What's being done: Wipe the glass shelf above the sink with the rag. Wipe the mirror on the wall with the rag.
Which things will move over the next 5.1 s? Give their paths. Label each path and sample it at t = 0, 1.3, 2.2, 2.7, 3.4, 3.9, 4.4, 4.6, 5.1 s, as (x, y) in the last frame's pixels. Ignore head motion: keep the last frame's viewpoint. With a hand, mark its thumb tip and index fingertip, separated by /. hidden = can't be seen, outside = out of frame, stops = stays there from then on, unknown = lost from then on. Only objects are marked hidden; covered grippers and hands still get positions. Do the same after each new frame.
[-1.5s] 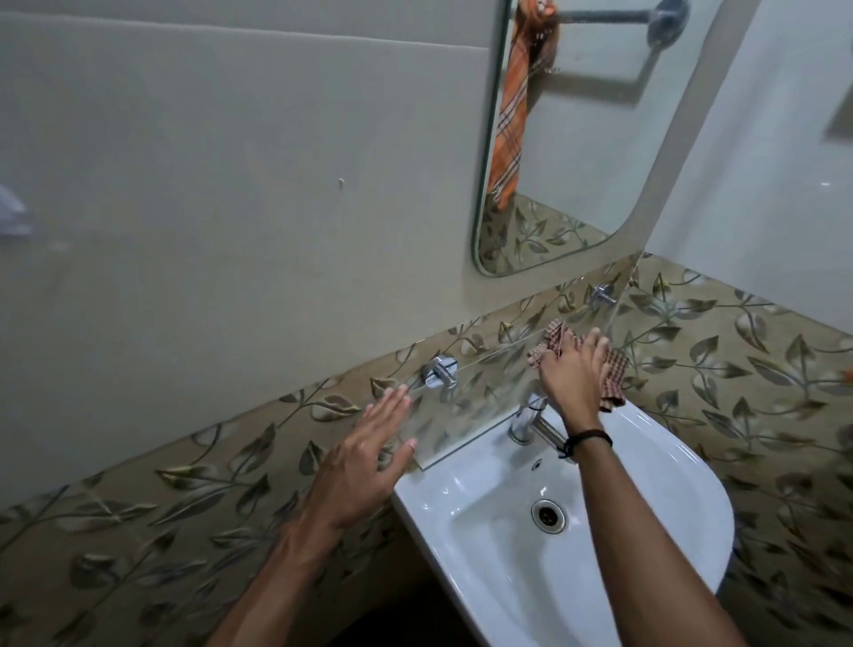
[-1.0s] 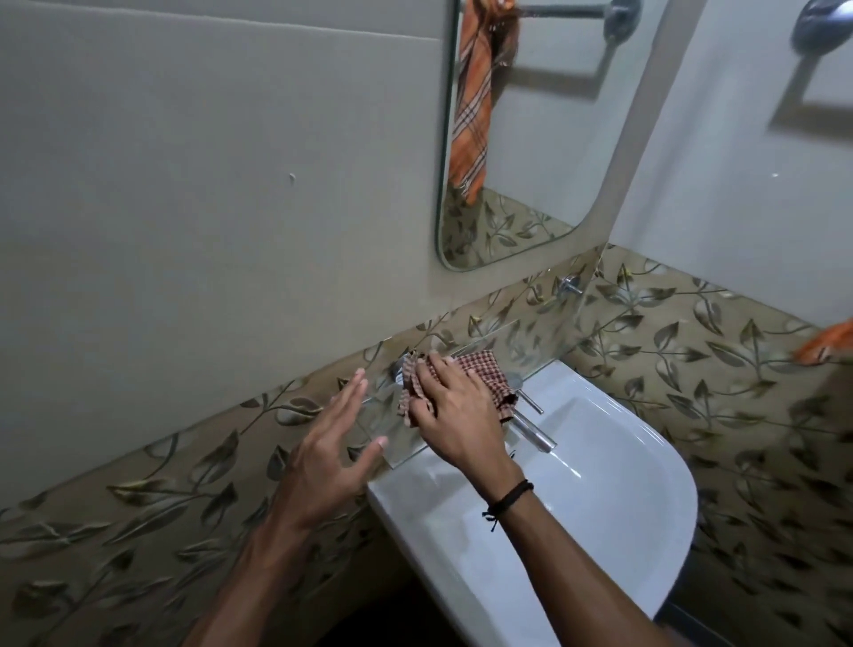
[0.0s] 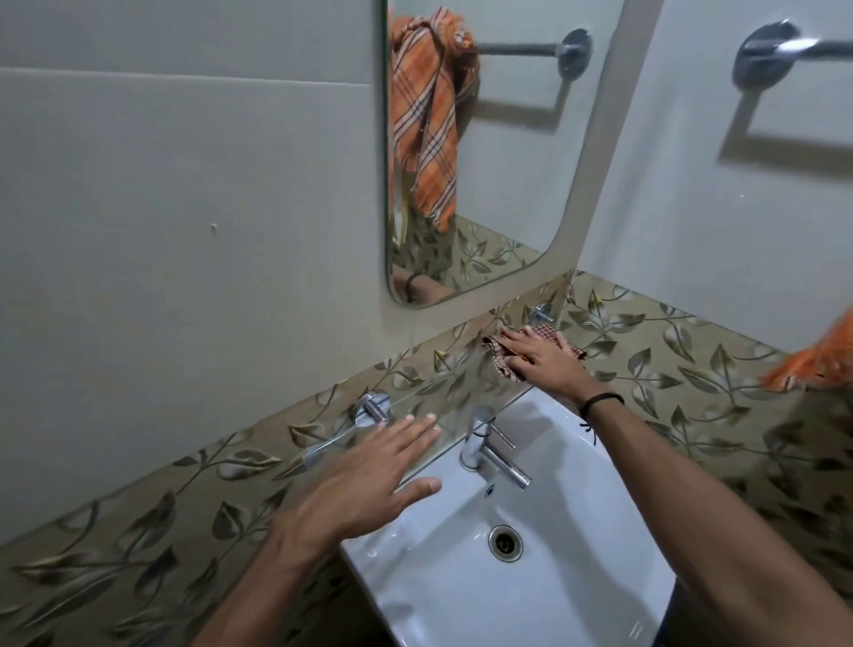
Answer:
red and white checkered rag: (530, 347) (576, 330) (517, 382) (614, 351) (481, 203) (554, 73) outside outside outside
left hand: (439, 476)/(442, 418) (503, 409)/(500, 369) (491, 391)/(496, 367) (488, 395)/(490, 364) (398, 107)/(412, 3) outside outside outside outside
right hand: (507, 358)/(495, 338) (557, 331)/(554, 314) (500, 385)/(527, 374) (605, 350)/(628, 346) (496, 221)/(531, 182) (514, 108)/(570, 35) outside outside outside

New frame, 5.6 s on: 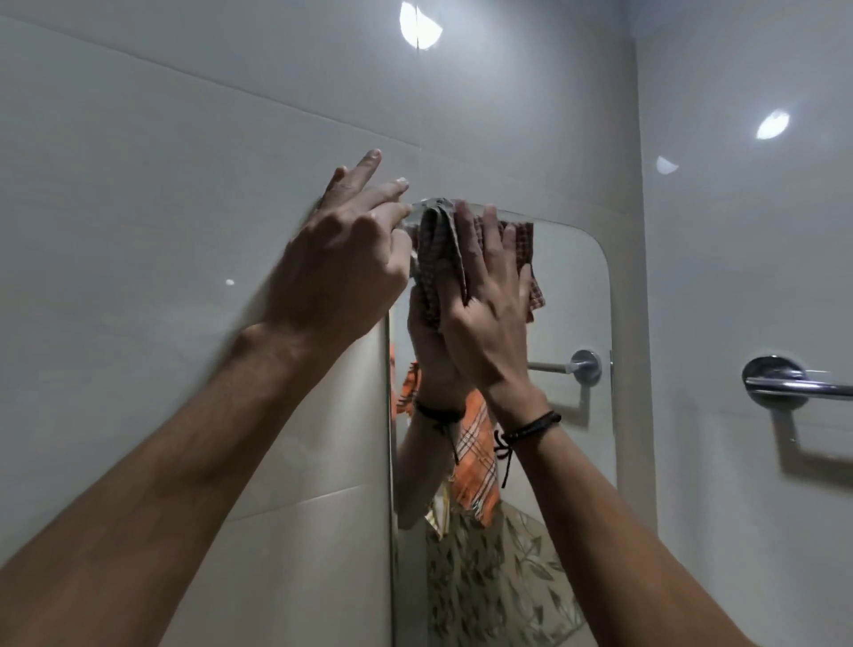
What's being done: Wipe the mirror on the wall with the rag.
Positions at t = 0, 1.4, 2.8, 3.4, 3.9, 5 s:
red and white checkered rag: (480, 260) (561, 267) (570, 277) (511, 276) (562, 318) (525, 335)
left hand: (382, 226)/(399, 202) (393, 238)/(401, 198) (398, 219)/(409, 212) (408, 208)/(408, 195) (413, 209)/(410, 198) (411, 229)/(411, 199)
right hand: (442, 261)/(464, 204) (542, 254)/(581, 234) (552, 257)/(586, 239) (486, 282)/(504, 228) (539, 315)/(583, 274) (492, 333)/(525, 283)

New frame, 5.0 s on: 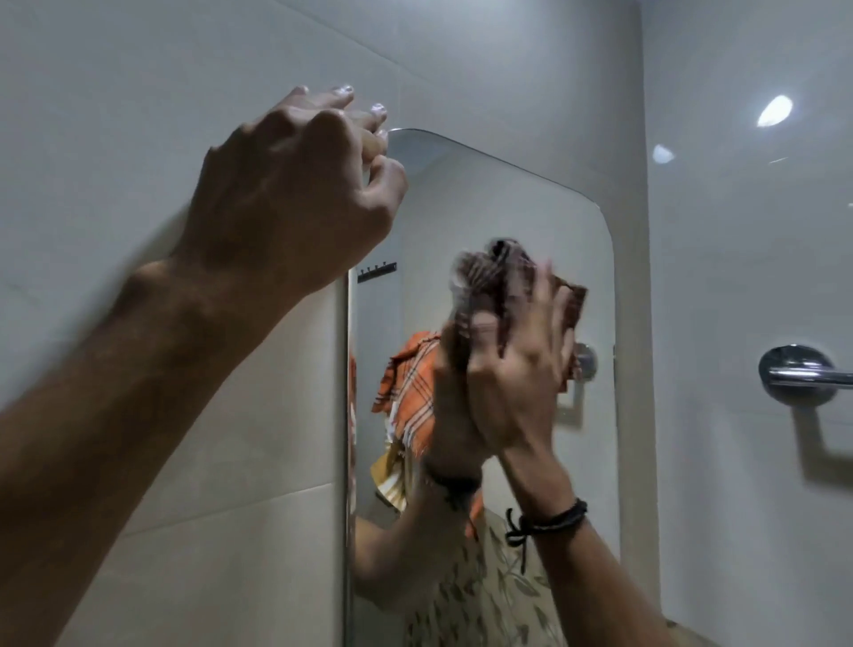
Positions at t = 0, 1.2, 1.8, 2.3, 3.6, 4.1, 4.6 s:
red and white checkered rag: (522, 304) (432, 393) (596, 429) (472, 421) (442, 523) (542, 442) (492, 481)
left hand: (381, 149)/(384, 124) (388, 168)/(374, 126) (386, 168)/(373, 123) (395, 333)/(339, 228) (347, 323)/(342, 235) (342, 324)/(340, 236) (352, 329)/(342, 232)
right hand: (482, 300)/(523, 241) (362, 424)/(384, 341) (586, 419)/(623, 402) (414, 436)/(445, 362) (374, 569)/(389, 485) (516, 433)/(578, 391) (445, 528)/(452, 460)

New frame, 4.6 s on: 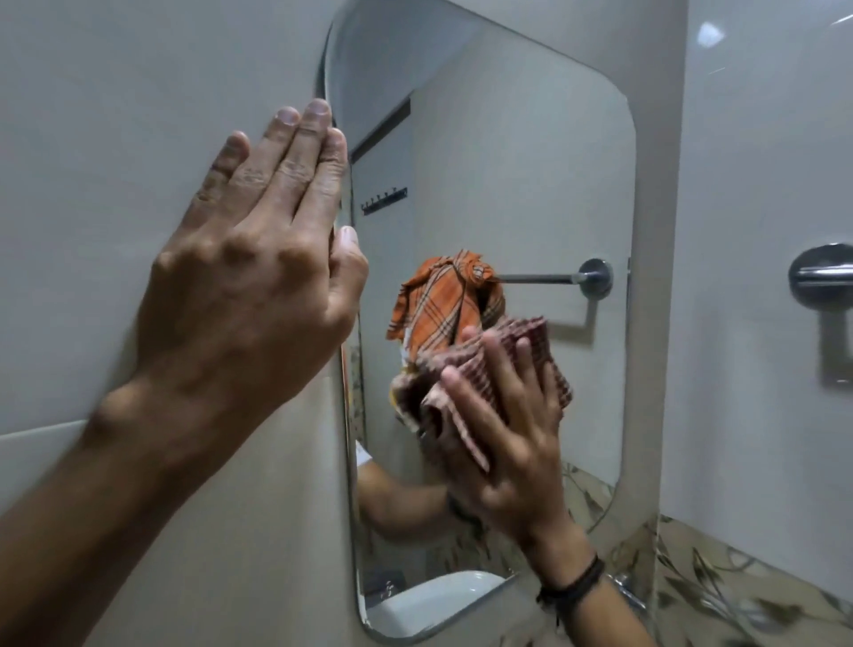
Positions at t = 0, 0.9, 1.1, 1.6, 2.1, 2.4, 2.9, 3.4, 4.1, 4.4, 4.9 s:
red and white checkered rag: (490, 380) (429, 488) (511, 427) (573, 447) (426, 563) (583, 484) (463, 547) (582, 502) (620, 146) (596, 111) (406, 62)
left hand: (336, 219)/(318, 109) (338, 225)/(314, 104) (339, 222)/(312, 114) (361, 252)/(320, 137) (348, 285)/(321, 181) (345, 285)/(319, 179) (344, 284)/(320, 182) (340, 284)/(320, 183) (338, 281)/(319, 179) (342, 273)/(319, 178) (303, 292)/(305, 177)
right hand: (444, 423)/(451, 362) (366, 550)/(364, 484) (466, 459)/(482, 400) (558, 449)/(607, 422) (368, 638)/(367, 575) (561, 485)/(594, 443) (401, 583)/(426, 517) (557, 507)/(591, 461) (615, 140)/(649, 126) (573, 84)/(628, 62) (340, 62)/outside

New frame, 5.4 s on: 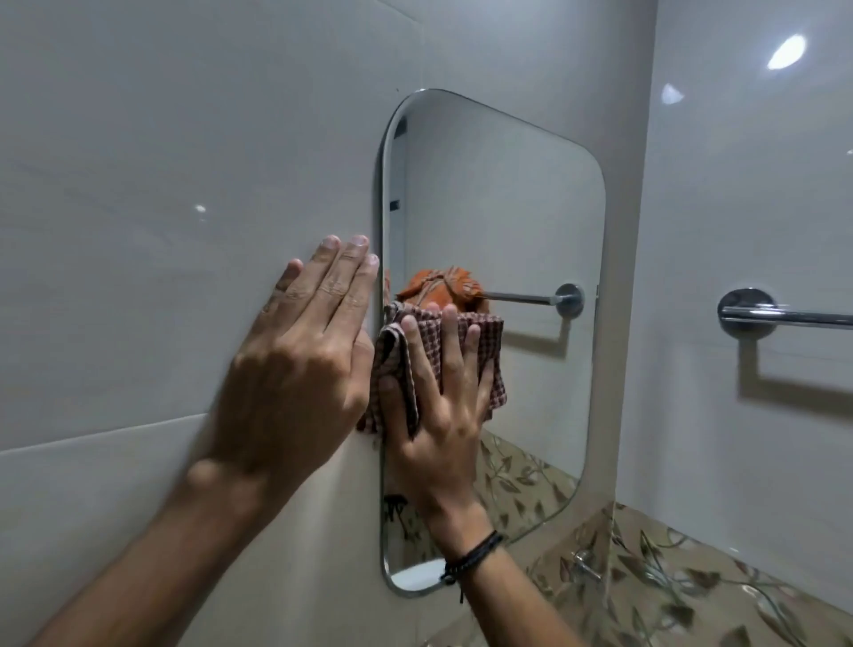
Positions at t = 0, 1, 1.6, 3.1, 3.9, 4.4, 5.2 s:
red and white checkered rag: (435, 367) (554, 469) (476, 438) (579, 342) (559, 226) (556, 177) (589, 180)
left hand: (351, 314)/(359, 245) (376, 326)/(383, 271) (375, 326)/(384, 271) (373, 330)/(383, 270) stops
right hand: (392, 373)/(417, 319) (541, 471)/(571, 434) (429, 455)/(457, 403) (581, 324)/(601, 328) (537, 224)/(571, 192) (534, 152)/(578, 133) (586, 168)/(609, 166)

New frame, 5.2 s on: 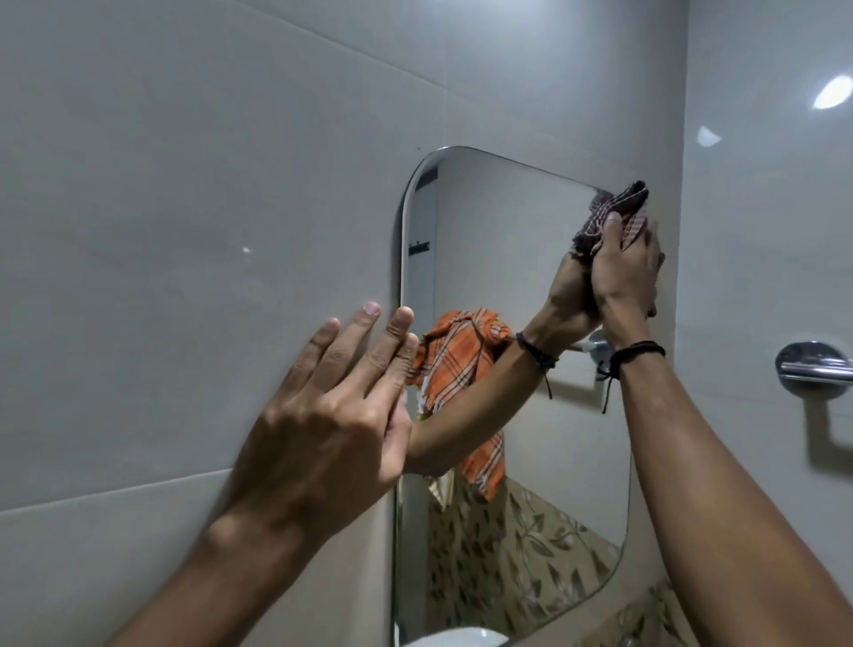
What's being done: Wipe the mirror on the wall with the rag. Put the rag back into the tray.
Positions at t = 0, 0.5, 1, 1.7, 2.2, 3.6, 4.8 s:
red and white checkered rag: (620, 227) (484, 279) (458, 550) outside outside hidden hidden
left hand: (390, 391)/(403, 326) (381, 385)/(386, 319) (382, 386)/(383, 323) (483, 544)/(481, 463) outside unknown
right hand: (616, 215)/(642, 212) (439, 283)/(458, 225) (406, 565)/(412, 511) outside/(602, 625) outside unknown

